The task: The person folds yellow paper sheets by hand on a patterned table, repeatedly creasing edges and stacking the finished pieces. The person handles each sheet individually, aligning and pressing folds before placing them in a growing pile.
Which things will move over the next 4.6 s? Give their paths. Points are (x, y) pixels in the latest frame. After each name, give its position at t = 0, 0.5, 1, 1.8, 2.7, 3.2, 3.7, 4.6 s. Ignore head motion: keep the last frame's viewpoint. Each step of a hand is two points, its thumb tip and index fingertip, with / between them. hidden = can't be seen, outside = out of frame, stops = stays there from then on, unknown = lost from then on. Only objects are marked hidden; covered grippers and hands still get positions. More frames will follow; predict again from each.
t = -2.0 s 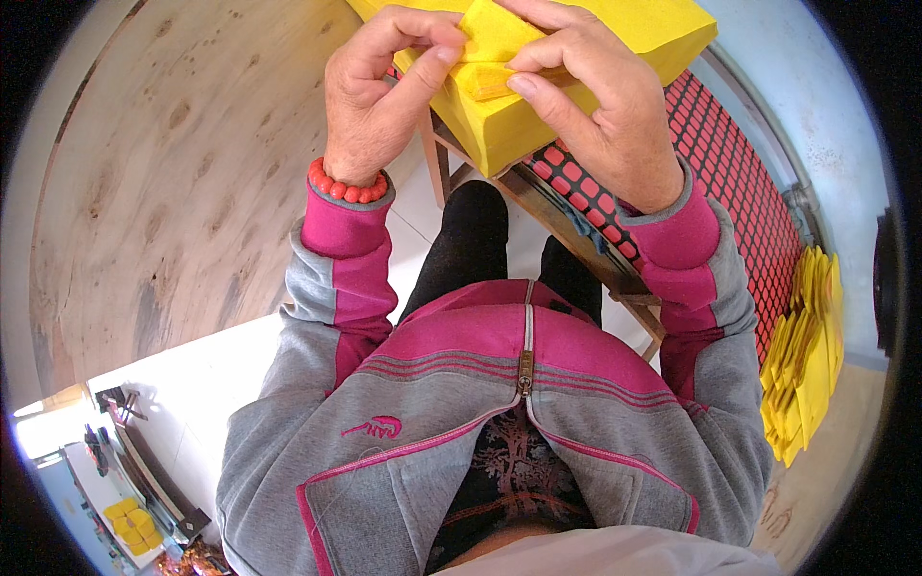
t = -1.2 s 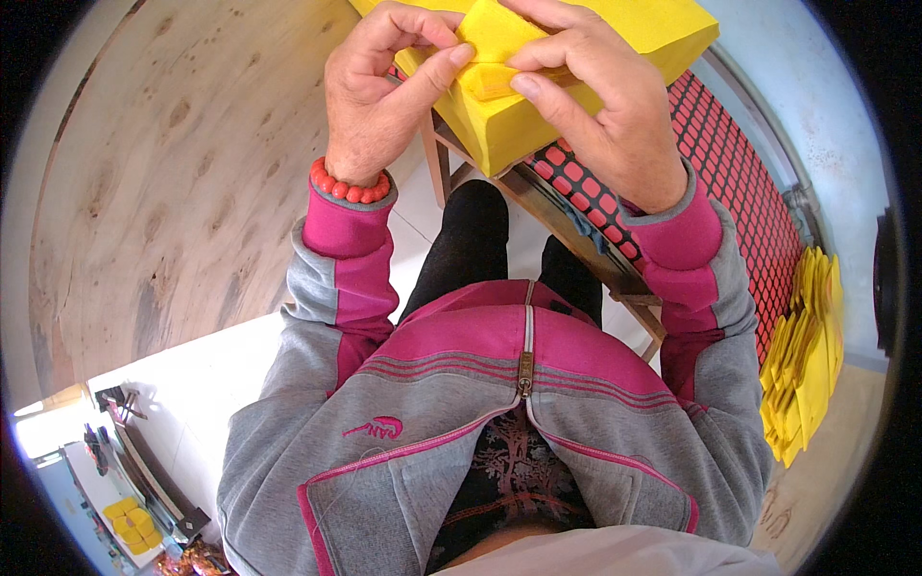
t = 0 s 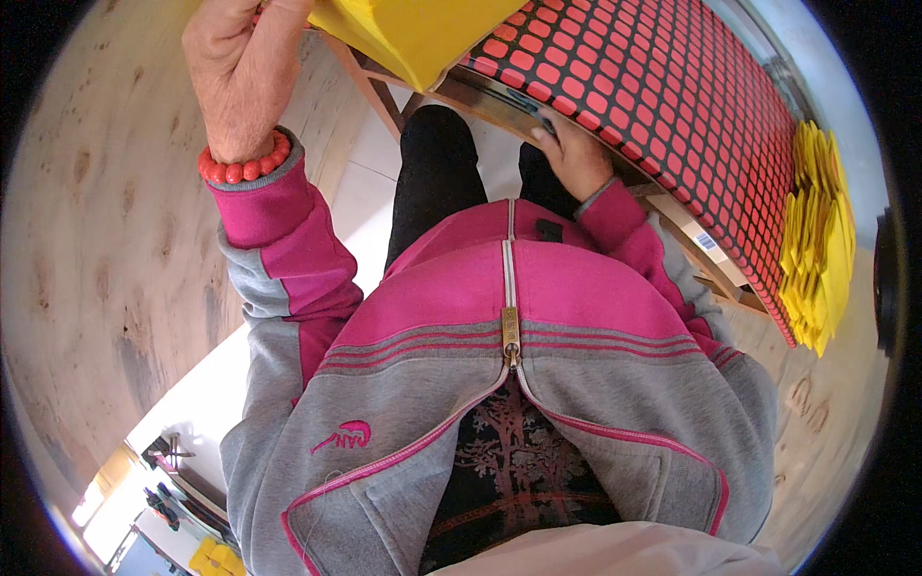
yellow paper sheets: (389, 7) outside outside outside outside stops
right hand: (533, 132)/(536, 120) (541, 124)/(553, 96) (495, 8)/outside outside outside outside outside outside

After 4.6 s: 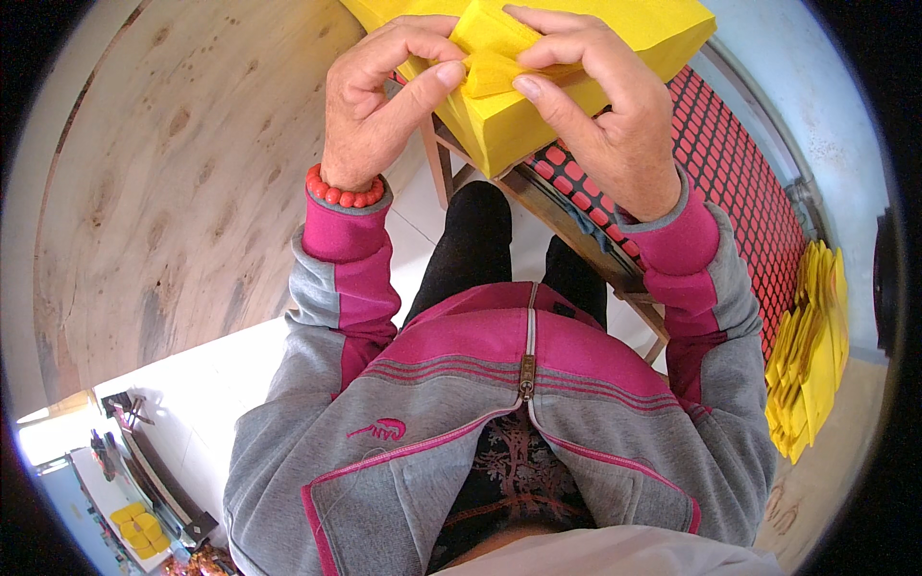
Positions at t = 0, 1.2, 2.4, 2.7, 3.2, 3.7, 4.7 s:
yellow paper sheets: (501, 32) (503, 33) (503, 34) (503, 33) (501, 34) (503, 36) (502, 79)
left hand: (449, 71)/(457, 63) (443, 71)/(456, 59) (444, 73)/(455, 60) (437, 67)/(443, 55) (436, 62)/(439, 51) (428, 62)/(452, 58) (442, 75)/(468, 63)
right hand: (530, 84)/(542, 63) (530, 82)/(540, 67) (528, 82)/(535, 65) (527, 85)/(545, 59) (524, 89)/(530, 65) (524, 85)/(533, 68) (592, 196)/(605, 182)

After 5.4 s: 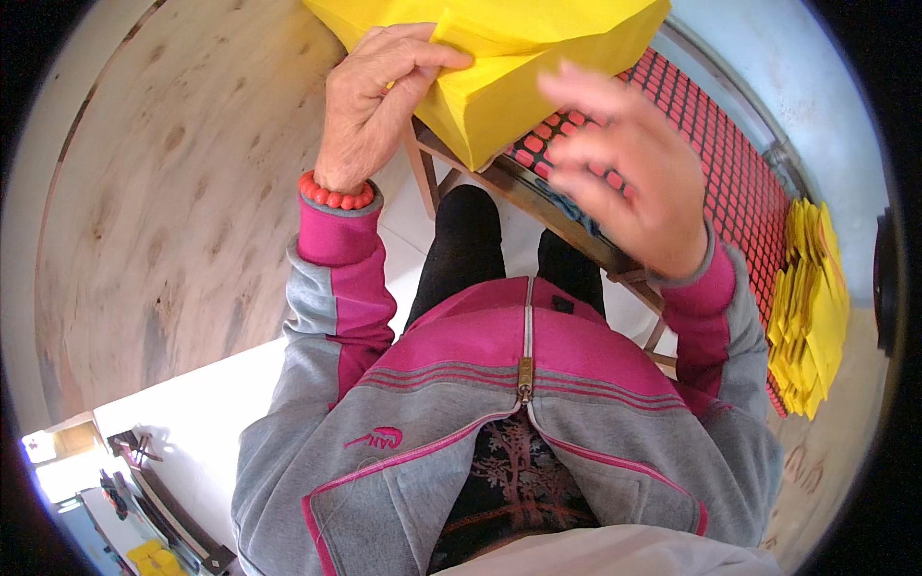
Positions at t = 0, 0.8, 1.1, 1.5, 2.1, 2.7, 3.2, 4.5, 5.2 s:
yellow paper sheets: (490, 23) (469, 25) (471, 25) (471, 26) (470, 27) (475, 14) stops
left hand: (423, 71)/(455, 61) (424, 80)/(439, 63) (430, 71)/(436, 60) (432, 56)/(430, 46) (418, 65)/(430, 54) (427, 63)/(428, 55) (419, 59)/(422, 54) (417, 56)/(418, 48) (419, 53)/(418, 44)
right hand: (557, 177)/(564, 157) (499, 65)/(502, 54) (492, 69)/(497, 50) (500, 70)/(502, 46) (495, 70)/(500, 52) (491, 69)/(497, 50) (497, 59)/(498, 7) (508, 69)/(512, 50) (514, 54)/(513, 44)

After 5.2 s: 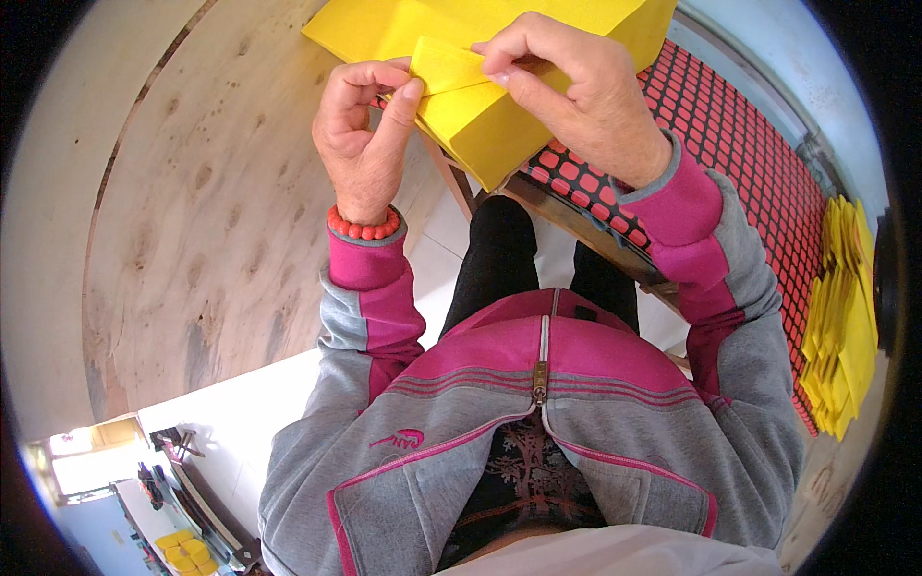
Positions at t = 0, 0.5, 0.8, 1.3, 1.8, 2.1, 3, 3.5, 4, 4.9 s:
yellow paper sheets: (464, 40) (458, 45) (451, 38) (444, 27) (450, 32) (447, 32) (448, 37) (440, 41) (448, 40) (460, 81)
left hand: (410, 87)/(408, 78) (410, 97)/(423, 87) (425, 87)/(407, 61) (410, 77)/(426, 66) (412, 72)/(428, 66) (406, 75)/(423, 73) (404, 73)/(423, 72) (406, 72)/(423, 69) (408, 73)/(424, 73) (413, 84)/(416, 67)
right hand: (501, 77)/(499, 67) (494, 95)/(490, 78) (478, 78)/(490, 54) (459, 75)/(474, 59) (465, 77)/(470, 49) (471, 84)/(477, 44) (476, 91)/(490, 56) (465, 97)/(469, 77) (471, 73)/(484, 46) (498, 128)/(516, 93)

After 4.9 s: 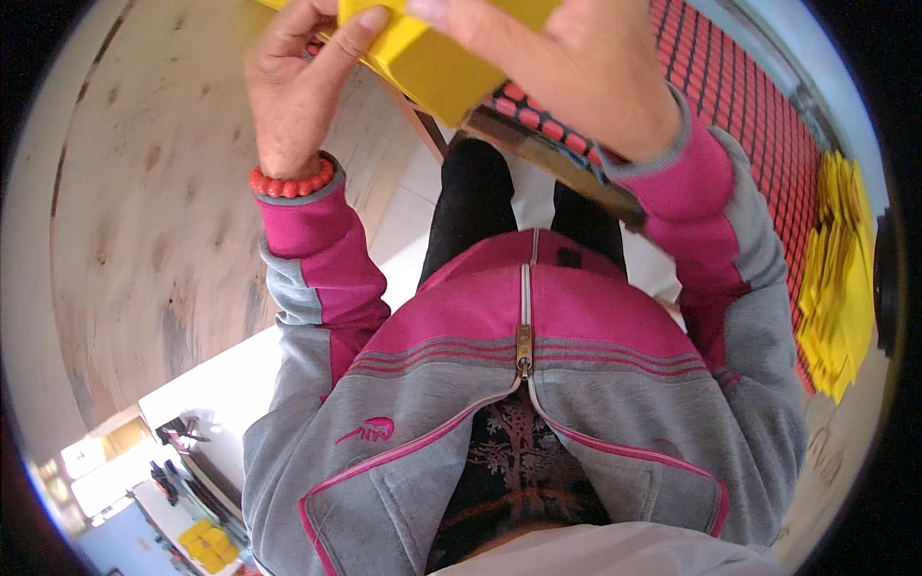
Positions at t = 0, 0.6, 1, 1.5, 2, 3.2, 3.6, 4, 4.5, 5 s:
yellow paper sheets: (396, 7) (390, 21) outside outside outside outside stops
left hand: (350, 21)/(354, 3) (335, 6)/outside (351, 1)/outside stops
right hand: (436, 45)/(454, 5) (567, 137)/(578, 118) (547, 173)/(556, 158) (394, 5)/outside (407, 2)/outside (420, 14)/outside (398, 18)/outside (403, 21)/outside (404, 19)/outside (409, 18)/outside

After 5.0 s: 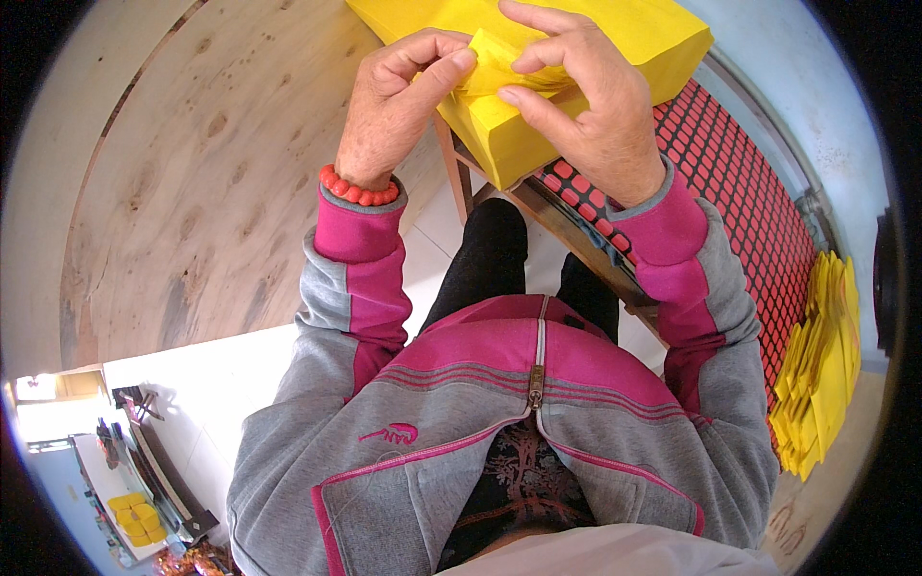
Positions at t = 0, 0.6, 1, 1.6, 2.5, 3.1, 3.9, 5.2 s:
yellow paper sheets: (501, 43) (501, 43) (499, 43) (497, 39) (496, 44) (496, 44) (503, 29) outside
right hand: (514, 91)/(534, 62) (518, 97)/(533, 77) (513, 96)/(529, 75) (507, 84)/(529, 60) (507, 90)/(524, 73) (519, 81)/(520, 72) (508, 77)/(516, 43) (534, 41)/(540, 21)

